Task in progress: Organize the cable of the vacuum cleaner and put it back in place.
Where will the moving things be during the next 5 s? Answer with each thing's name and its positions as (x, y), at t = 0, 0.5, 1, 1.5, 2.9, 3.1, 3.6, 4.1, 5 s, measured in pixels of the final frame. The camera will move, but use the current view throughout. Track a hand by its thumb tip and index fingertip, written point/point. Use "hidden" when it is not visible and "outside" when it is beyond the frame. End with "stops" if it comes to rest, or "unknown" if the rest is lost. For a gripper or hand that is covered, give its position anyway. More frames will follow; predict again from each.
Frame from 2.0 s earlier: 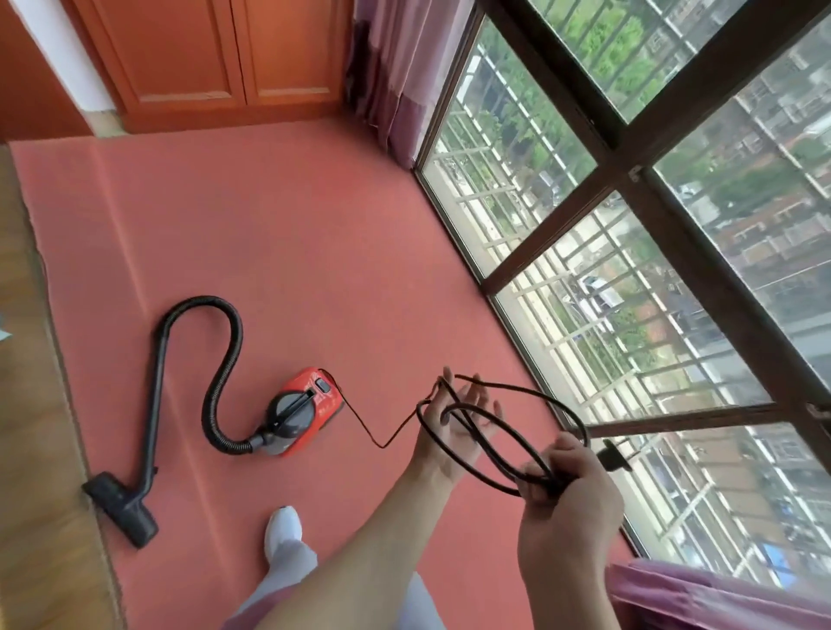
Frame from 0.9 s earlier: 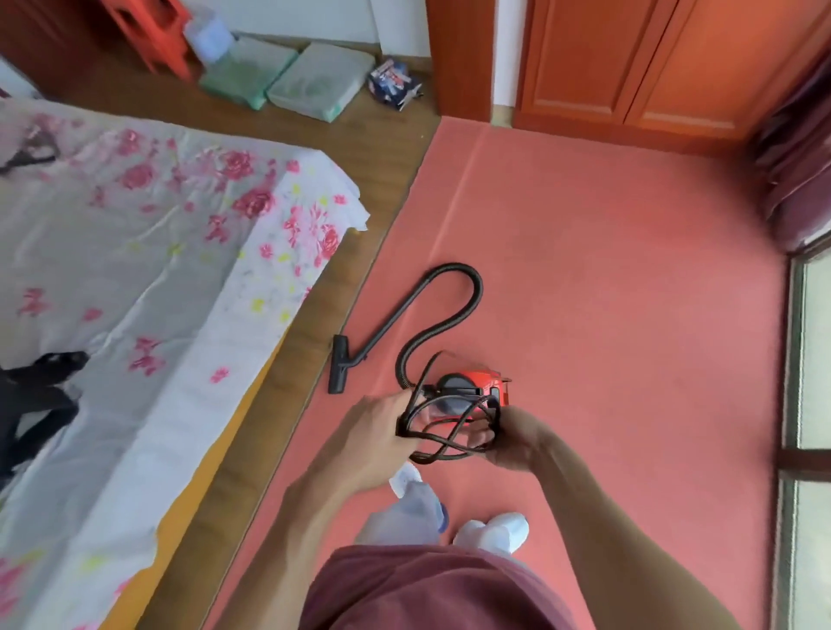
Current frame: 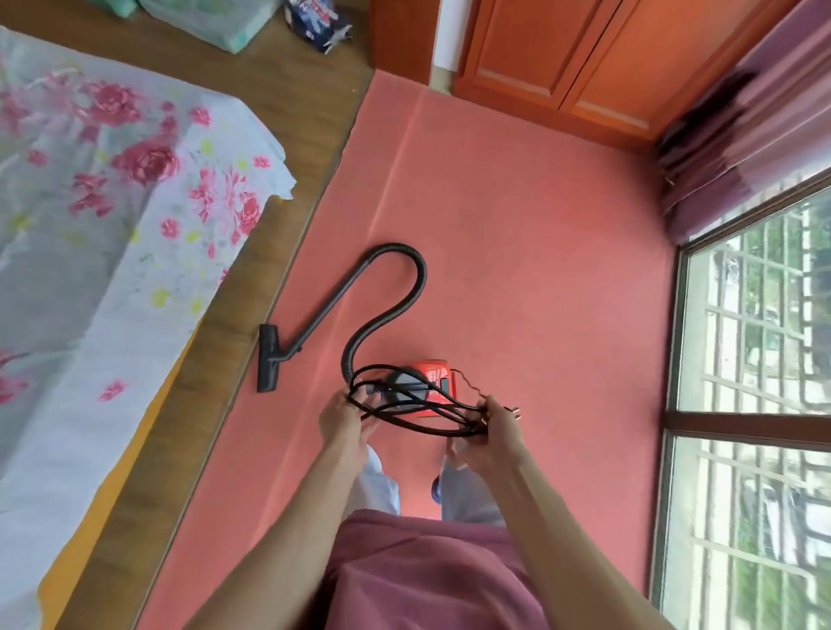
black power cord: (418, 403) (497, 382) (566, 355) (515, 384) (489, 421) (476, 396) (478, 387) (451, 403) (415, 410)
right hand: (481, 391)/(479, 405) (524, 362)/(513, 368) (607, 335)/(607, 340) (546, 366)/(544, 362) (468, 385)/(470, 386) (474, 362)/(476, 363) (479, 355)/(484, 357) (478, 349)/(481, 357) (426, 380)/(428, 384)

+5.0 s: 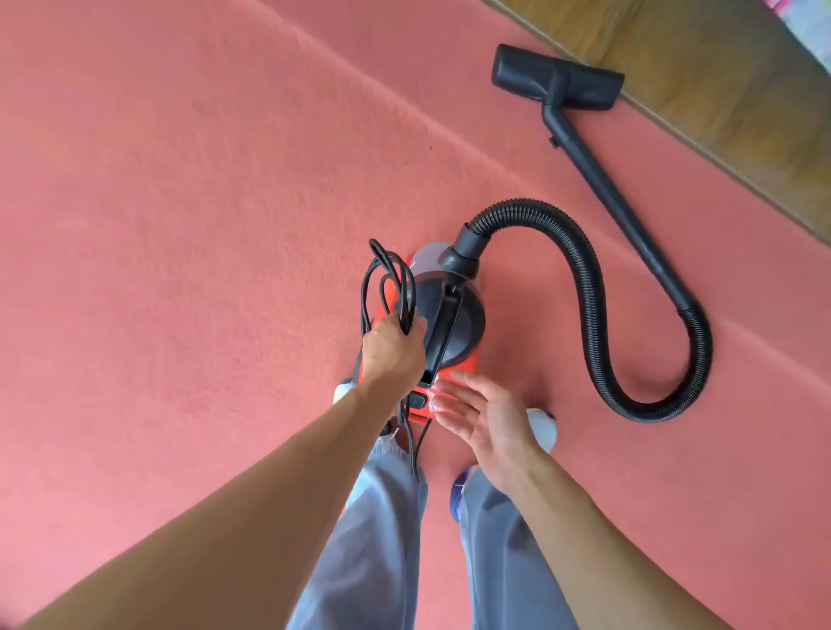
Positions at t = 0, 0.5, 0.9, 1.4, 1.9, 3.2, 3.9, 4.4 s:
red canister vacuum cleaner: (435, 327) (423, 328) (424, 329) (422, 325) (415, 320) (433, 375) hidden hidden
black power cord: (393, 331) (411, 331) (412, 326) (408, 324) (391, 318) (357, 425) hidden hidden
black vacuum hose with wand and nozzle: (692, 318) (692, 318) (689, 316) (499, 300) (485, 269) (587, 293) hidden hidden
left hand: (416, 313)/(416, 325) (446, 304)/(449, 329) (445, 312)/(449, 340) (452, 307)/(455, 343) (458, 316)/(451, 320) (465, 318)/(469, 387) unknown
right hand: (458, 377)/(445, 376) (564, 366)/(595, 349) (561, 383)/(578, 373) (523, 255)/(505, 289) (532, 254)/(483, 278) outside unknown

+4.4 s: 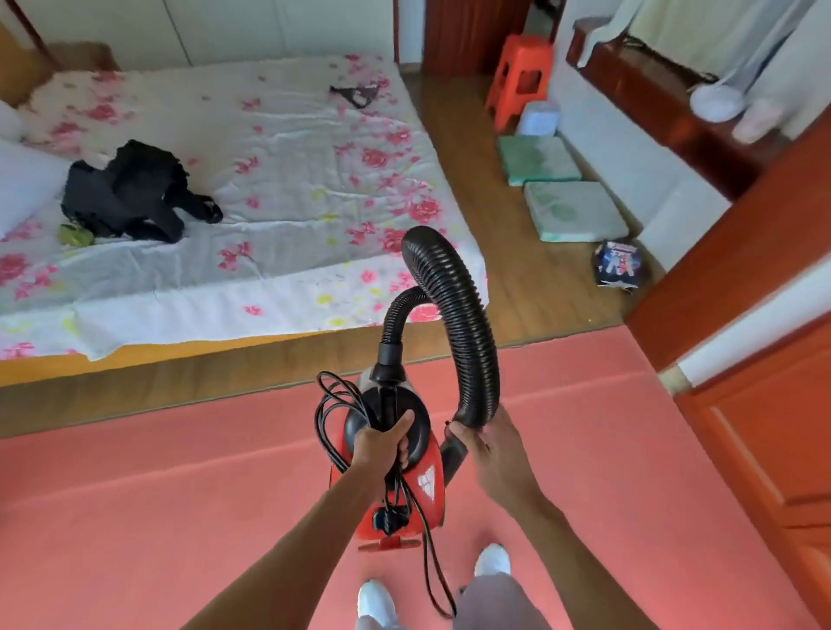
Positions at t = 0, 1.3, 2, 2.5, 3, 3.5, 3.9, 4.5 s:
red canister vacuum cleaner: (388, 455) (612, 288) (601, 175) (604, 101) (554, 66) (508, 35) (481, 9) outside
black power cord: (361, 444) (599, 263) (590, 153) (590, 78) (540, 46) (497, 17) outside outside
black vacuum hose with wand and nozzle: (467, 331) (768, 188) (674, 78) (641, 11) outside outside outside outside
left hand: (415, 414)/(401, 443) (637, 259)/(628, 265) (614, 148)/(610, 152) (605, 68)/(606, 70) (557, 39)/(556, 42) (510, 16)/(510, 18) outside outside
right hand: (454, 419)/(452, 416) (748, 209)/(756, 222) (661, 97)/(673, 93) (640, 27)/(646, 24) (578, 0)/(582, 0) outside outside outside

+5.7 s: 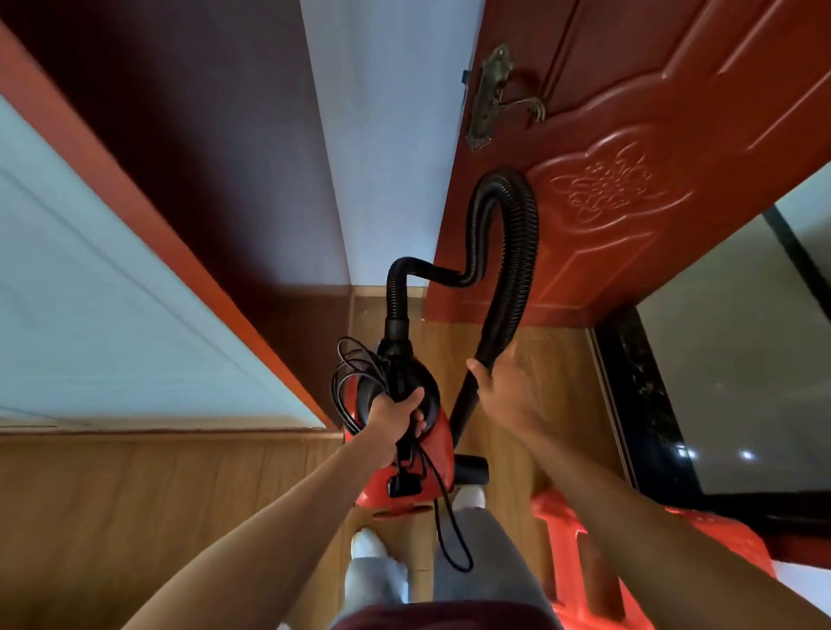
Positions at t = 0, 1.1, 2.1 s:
red canister vacuum cleaner: (397, 435) (380, 335) (383, 346)
black power cord: (371, 405) (363, 332) (355, 350)
black vacuum hose with wand and nozzle: (506, 305) (402, 259) (364, 303)
left hand: (421, 392)/(416, 409) (390, 325)/(384, 334) (356, 346)/(348, 349)
right hand: (472, 358)/(492, 344) (400, 295)/(406, 292) (383, 320)/(389, 316)

